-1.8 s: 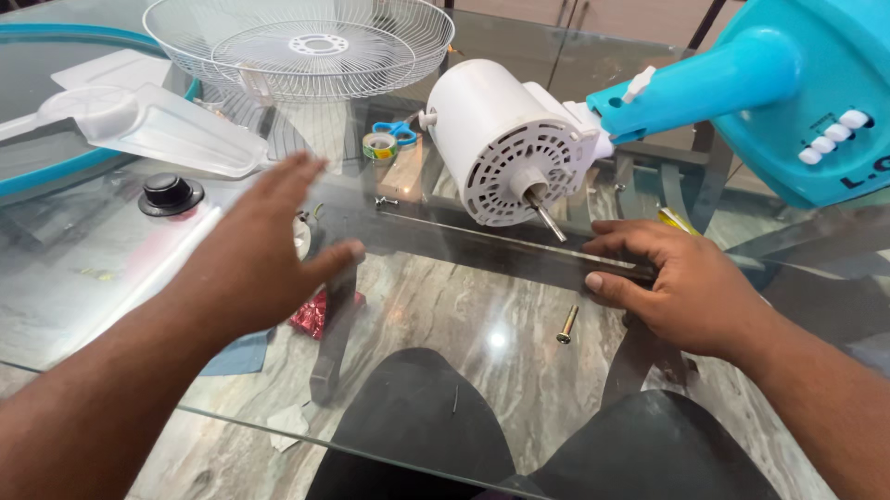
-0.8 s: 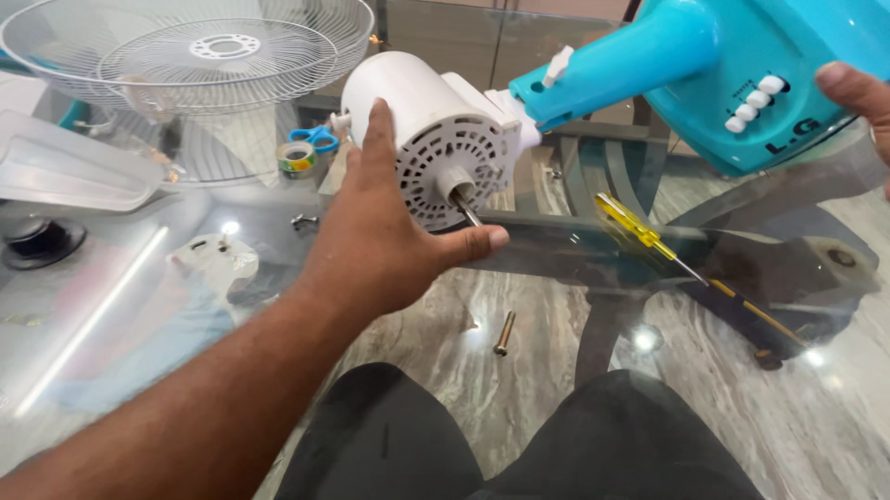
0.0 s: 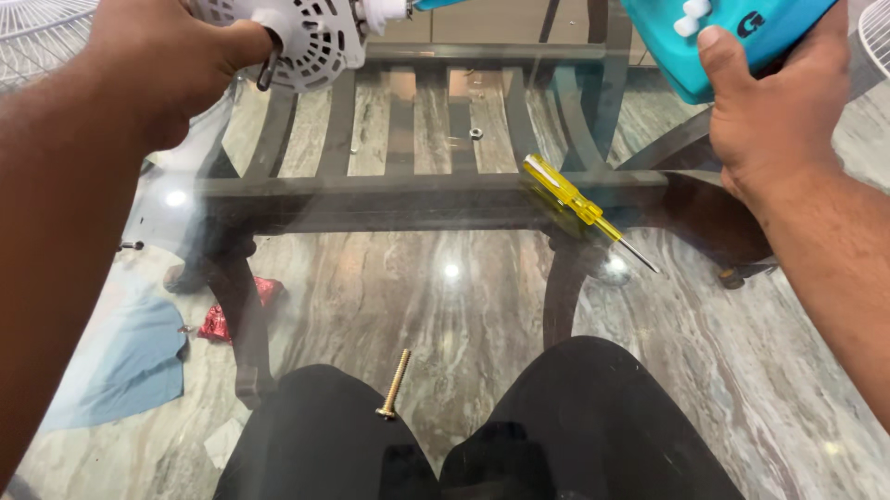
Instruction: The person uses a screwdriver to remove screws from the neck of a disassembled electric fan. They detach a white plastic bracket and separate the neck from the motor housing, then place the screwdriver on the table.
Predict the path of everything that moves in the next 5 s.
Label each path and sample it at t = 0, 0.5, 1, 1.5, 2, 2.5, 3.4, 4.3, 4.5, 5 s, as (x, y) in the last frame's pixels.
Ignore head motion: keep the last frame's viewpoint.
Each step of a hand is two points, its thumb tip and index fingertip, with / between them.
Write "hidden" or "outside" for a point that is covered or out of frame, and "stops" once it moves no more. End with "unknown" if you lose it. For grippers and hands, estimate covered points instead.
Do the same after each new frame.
turquoise fan body with white motor: (515, 3) outside outside outside outside outside outside outside outside outside
long brass bolt: (396, 383) (396, 383) (396, 383) (396, 383) hidden hidden hidden (774, 143) (653, 134) (608, 145)
yellow screwdriver: (584, 210) (584, 210) (584, 210) (584, 210) (584, 210) (584, 210) (584, 210) (584, 210) (584, 210) (576, 193)
left hand: (262, 40)/(227, 51) (279, 143)/(187, 58) (365, 350)/(316, 244) (423, 429)/(389, 328) (253, 262)/(244, 269) (204, 192)/(208, 206) (396, 177)/(423, 174) (354, 79)/(360, 93) (248, 21)/(281, 64) (277, 47)/(284, 64)
right hand: (706, 50)/outside (710, 70)/(819, 23) (732, 138)/(801, 121) (666, 208)/(724, 173) (641, 228)/(699, 195) (632, 236)/(687, 196) (505, 354)/(509, 326) (759, 175)/(726, 229) (611, 223)/(679, 197) (591, 214)/(624, 191)

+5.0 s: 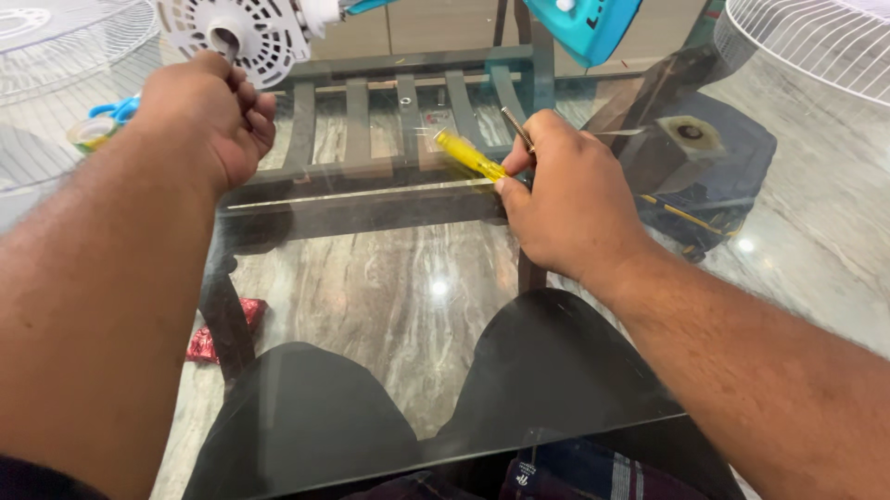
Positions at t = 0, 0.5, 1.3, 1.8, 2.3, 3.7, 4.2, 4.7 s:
turquoise fan body with white motor: (410, 3) outside (437, 10) outside outside outside outside outside
long brass bolt: (517, 129) (552, 106) hidden hidden hidden hidden outside outside
yellow screwdriver: (484, 164) (518, 155) (529, 151) stops
left hand: (228, 65)/(234, 78) (238, 121)/(245, 139) (130, 47)/(55, 60) (243, 66)/(147, 8) (231, 34)/(164, 25) (373, 46)/(321, 27) (360, 53)/(310, 33) (358, 54)/(314, 35)
right hand: (503, 183)/(524, 161) (536, 178)/(557, 151) (624, 3)/outside outside (635, 28)/(650, 11) outside outside outside

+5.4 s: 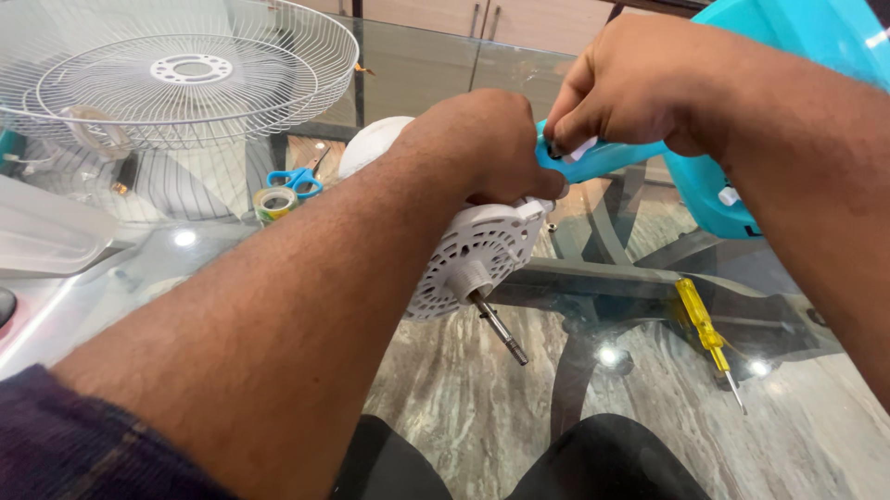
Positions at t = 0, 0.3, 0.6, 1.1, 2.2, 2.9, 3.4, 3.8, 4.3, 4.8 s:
turquoise fan body with white motor: (612, 146) (614, 148) (609, 127) (619, 125) (602, 130) (602, 121) stops
yellow screwdriver: (708, 336) (708, 336) (708, 336) (680, 308) (751, 12) (742, 39) (741, 24) (732, 20) (727, 55) (713, 38)
right hand: (554, 147)/(557, 132) (557, 139)/(556, 122) (629, 126)/(629, 120) (675, 325)/(695, 309) (627, 66)/outside (653, 47)/outside outside outside (699, 15)/outside (681, 15)/outside

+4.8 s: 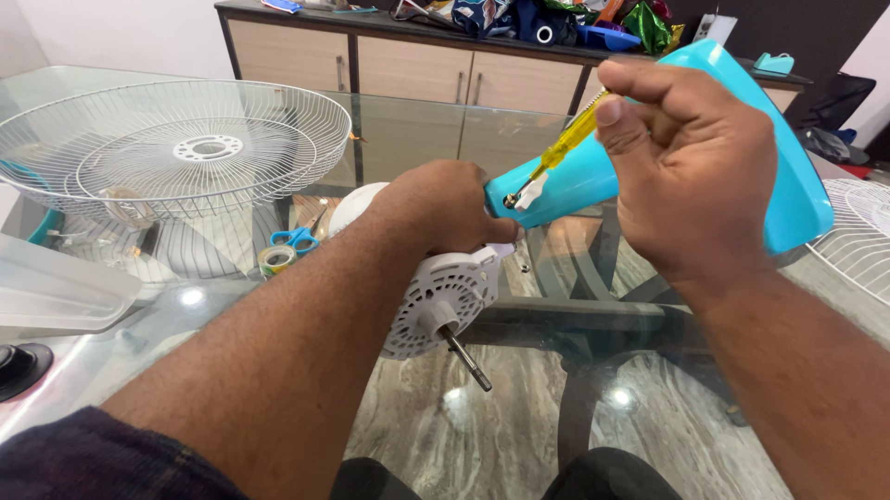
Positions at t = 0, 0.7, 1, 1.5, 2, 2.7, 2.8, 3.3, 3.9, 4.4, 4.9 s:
yellow screwdriver: (559, 151) (560, 158) (560, 166) (561, 163) (564, 172) (561, 171) (563, 173) (563, 174) (568, 177) (561, 169) (565, 168)
right hand: (592, 108)/(604, 85) (611, 111)/(614, 94) (606, 101)/(611, 98) (615, 118)/(623, 100) (600, 122)/(626, 110) (616, 126)/(631, 108) (607, 128)/(644, 109) (606, 137)/(615, 120) (619, 127)/(649, 118) (605, 124)/(615, 112) (619, 118)/(625, 106)

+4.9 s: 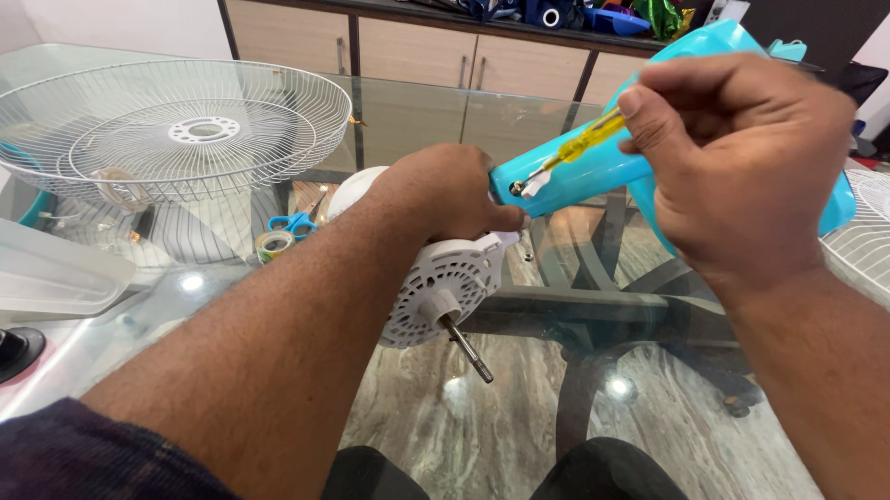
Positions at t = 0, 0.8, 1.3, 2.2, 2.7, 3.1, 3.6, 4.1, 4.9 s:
right hand: (633, 93)/(640, 81) (619, 106)/(642, 82) (603, 83)/(618, 54) (626, 107)/(637, 71) (625, 107)/(643, 80) (627, 112)/(632, 96) (617, 94)/(622, 59) (620, 92)/(633, 79) (588, 107)/(615, 81)

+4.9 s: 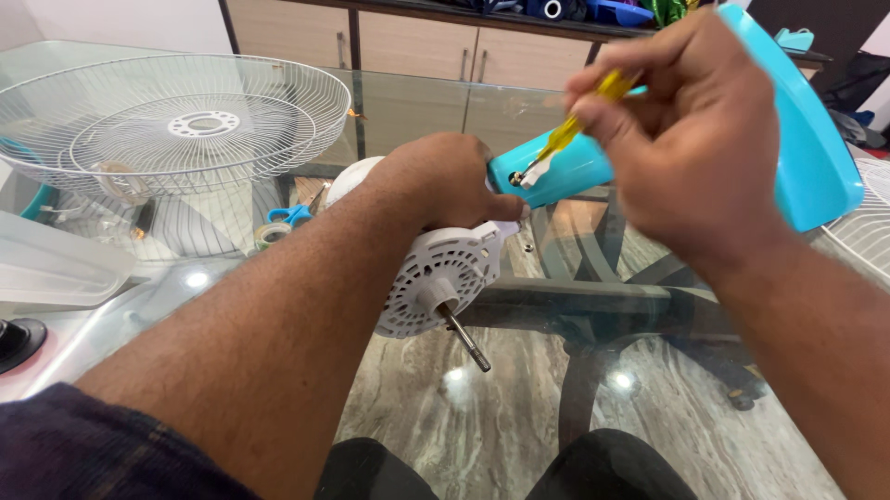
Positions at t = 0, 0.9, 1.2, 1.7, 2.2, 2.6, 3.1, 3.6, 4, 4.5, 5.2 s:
turquoise fan body with white motor: (570, 158) (576, 155) (583, 157) (593, 162) (603, 165) (597, 160) (595, 156) (585, 163) (578, 166) stops
yellow screwdriver: (566, 132) (652, 167) (581, 294) (577, 335) (577, 344) (573, 337) (567, 301) (632, 146) (603, 141) (582, 118) (590, 136)
left hand: (516, 218)/(474, 204) (516, 217)/(475, 201) (506, 166)/(484, 191) (526, 187)/(489, 209) (536, 190)/(495, 217) (514, 170)/(499, 199) (509, 177)/(497, 192) (533, 219)/(488, 204) stops
right hand: (590, 90)/(618, 63) (708, 122)/(737, 106) (586, 243)/(578, 240) (541, 240)/(517, 243) (529, 251)/(513, 222) (531, 253)/(513, 223) (582, 247)/(572, 238) (674, 97)/(720, 89) (616, 105)/(682, 91) (592, 82)/(650, 42) (633, 78)/(665, 73)

